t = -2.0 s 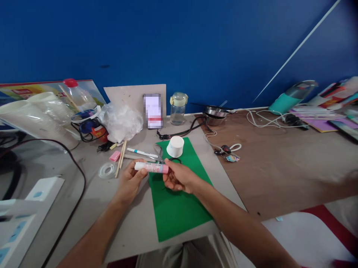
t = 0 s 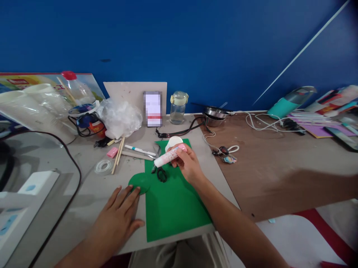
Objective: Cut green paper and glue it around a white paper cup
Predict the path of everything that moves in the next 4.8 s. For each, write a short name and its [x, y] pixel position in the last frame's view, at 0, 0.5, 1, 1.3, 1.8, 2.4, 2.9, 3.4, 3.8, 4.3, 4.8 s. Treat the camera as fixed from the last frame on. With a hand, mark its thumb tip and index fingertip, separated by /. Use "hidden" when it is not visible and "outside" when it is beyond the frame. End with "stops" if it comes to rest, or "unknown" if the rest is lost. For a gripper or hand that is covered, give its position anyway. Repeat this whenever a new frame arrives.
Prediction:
pink and white glue tube: [170, 156] [147, 177] [142, 184] [138, 192] [140, 187] [142, 185] [139, 190] [141, 189] [141, 187] [141, 188] [160, 159]
green paper circle: [140, 184] [134, 192] [135, 192] [134, 193] [134, 192] [135, 192] [135, 193] [134, 193] [134, 192] [134, 193] [133, 190]
left hand: [143, 219]/[143, 196] [153, 234]/[150, 202] [152, 232]/[151, 203] [152, 231]/[150, 204] [152, 231]/[151, 203] [152, 231]/[149, 203] [152, 231]/[149, 204] [152, 231]/[150, 203] [152, 231]/[149, 204] [153, 231]/[150, 203] [139, 221]/[144, 202]
right hand: [176, 148]/[173, 152] [148, 180]/[146, 172] [144, 189]/[141, 180] [139, 197]/[136, 186] [140, 194]/[137, 184] [139, 193]/[138, 183] [139, 193]/[138, 183] [141, 191]/[140, 181] [140, 193]/[139, 182] [141, 190]/[141, 180] [165, 156]/[165, 155]

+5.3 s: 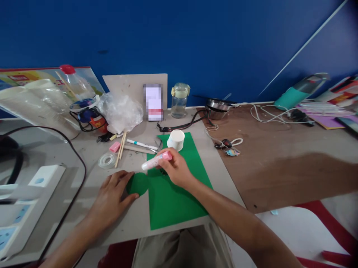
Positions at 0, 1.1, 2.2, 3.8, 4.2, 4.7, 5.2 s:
pink and white glue tube: [157, 160] [149, 169] [147, 174] hidden hidden hidden hidden
green paper circle: [137, 184] [138, 186] [138, 186] [137, 184] [132, 174] [149, 149] [154, 151]
left hand: [135, 190]/[133, 174] [135, 192]/[135, 176] [136, 192]/[135, 177] [133, 186]/[133, 177] [126, 173]/[122, 174] [143, 149]/[141, 150] [149, 149]/[147, 148]
right hand: [159, 159]/[159, 156] [149, 163]/[151, 158] [147, 173]/[151, 166] unknown

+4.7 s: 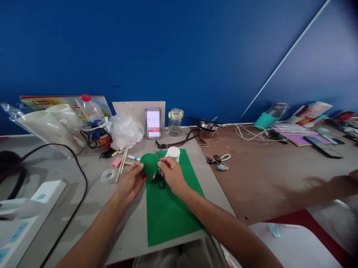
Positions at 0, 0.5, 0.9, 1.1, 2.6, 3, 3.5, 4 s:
green paper circle: [150, 164] [154, 166] [153, 168] [153, 170] [154, 172] [156, 173] [157, 174] [130, 158]
left hand: [145, 164]/[144, 164] [150, 163]/[148, 163] [150, 165]/[148, 166] [152, 166]/[149, 168] [151, 168]/[150, 170] [154, 170]/[152, 174] [156, 173]/[154, 176] [124, 157]/[121, 159]
right hand: [158, 162]/[158, 163] [160, 163]/[159, 164] [159, 166]/[158, 167] [159, 167]/[157, 170] [152, 174]/[158, 175] [155, 175]/[162, 179] [156, 177]/[162, 180] [162, 165]/[163, 170]

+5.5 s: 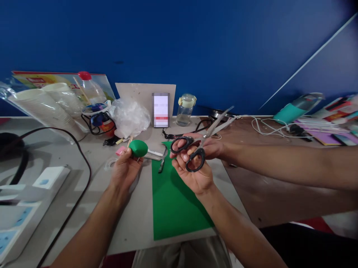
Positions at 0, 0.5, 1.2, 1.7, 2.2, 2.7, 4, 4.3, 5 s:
green paper circle: [138, 148] [139, 148] [138, 148] [138, 148] [145, 150] [156, 156] [162, 161] [162, 162] [159, 157]
black-handled scissors: [201, 142] [225, 165] [199, 191] [199, 191] hidden hidden hidden hidden hidden
left hand: [132, 148]/[128, 149] [133, 148]/[129, 150] [134, 148]/[129, 149] [133, 147]/[129, 149] [139, 149]/[136, 152] [150, 155]/[146, 158] [155, 157]/[154, 160] stops
right hand: [196, 156]/[192, 157] [218, 160]/[209, 159] [195, 142]/[195, 151] [193, 143]/[195, 150] [175, 154]/[171, 155] [159, 161]/[162, 165] [166, 156]/[172, 162] [167, 156]/[173, 162] [168, 156]/[168, 162]

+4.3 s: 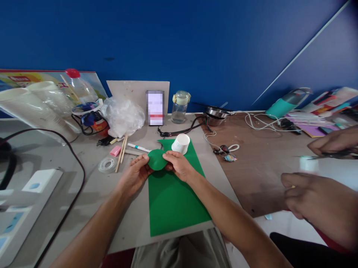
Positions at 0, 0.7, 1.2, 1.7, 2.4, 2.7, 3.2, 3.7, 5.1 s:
right hand: [162, 154]/[168, 160] [163, 154]/[164, 160] [160, 159]/[163, 161] [158, 161]/[161, 164] [159, 159]/[164, 165] [159, 159]/[163, 166] [156, 161]/[160, 165] [157, 161]/[159, 165] [155, 162]/[157, 165]

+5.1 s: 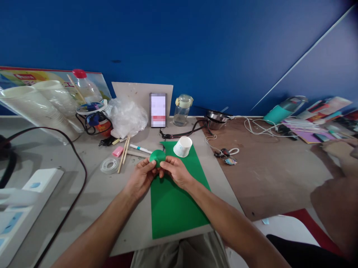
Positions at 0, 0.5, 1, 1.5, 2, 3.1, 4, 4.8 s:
pink and white glue tube: hidden hidden hidden hidden [192, 194] [187, 185] [186, 154] [197, 146]
green paper circle: [157, 158] [157, 157] [159, 157] [160, 158] [148, 152] [153, 150] [170, 185] [170, 185]
left hand: [159, 161]/[157, 165] [159, 161]/[157, 163] [156, 159]/[154, 164] [158, 161]/[157, 165] [150, 155]/[147, 158] [153, 156]/[151, 156] [165, 189]/[170, 185] [163, 191]/[170, 181]
right hand: [159, 163]/[160, 166] [158, 165]/[159, 164] [162, 161]/[163, 165] [163, 160]/[165, 165] [172, 156]/[175, 165] [187, 193]/[191, 186] [187, 155]/[181, 150] [209, 161]/[189, 139]

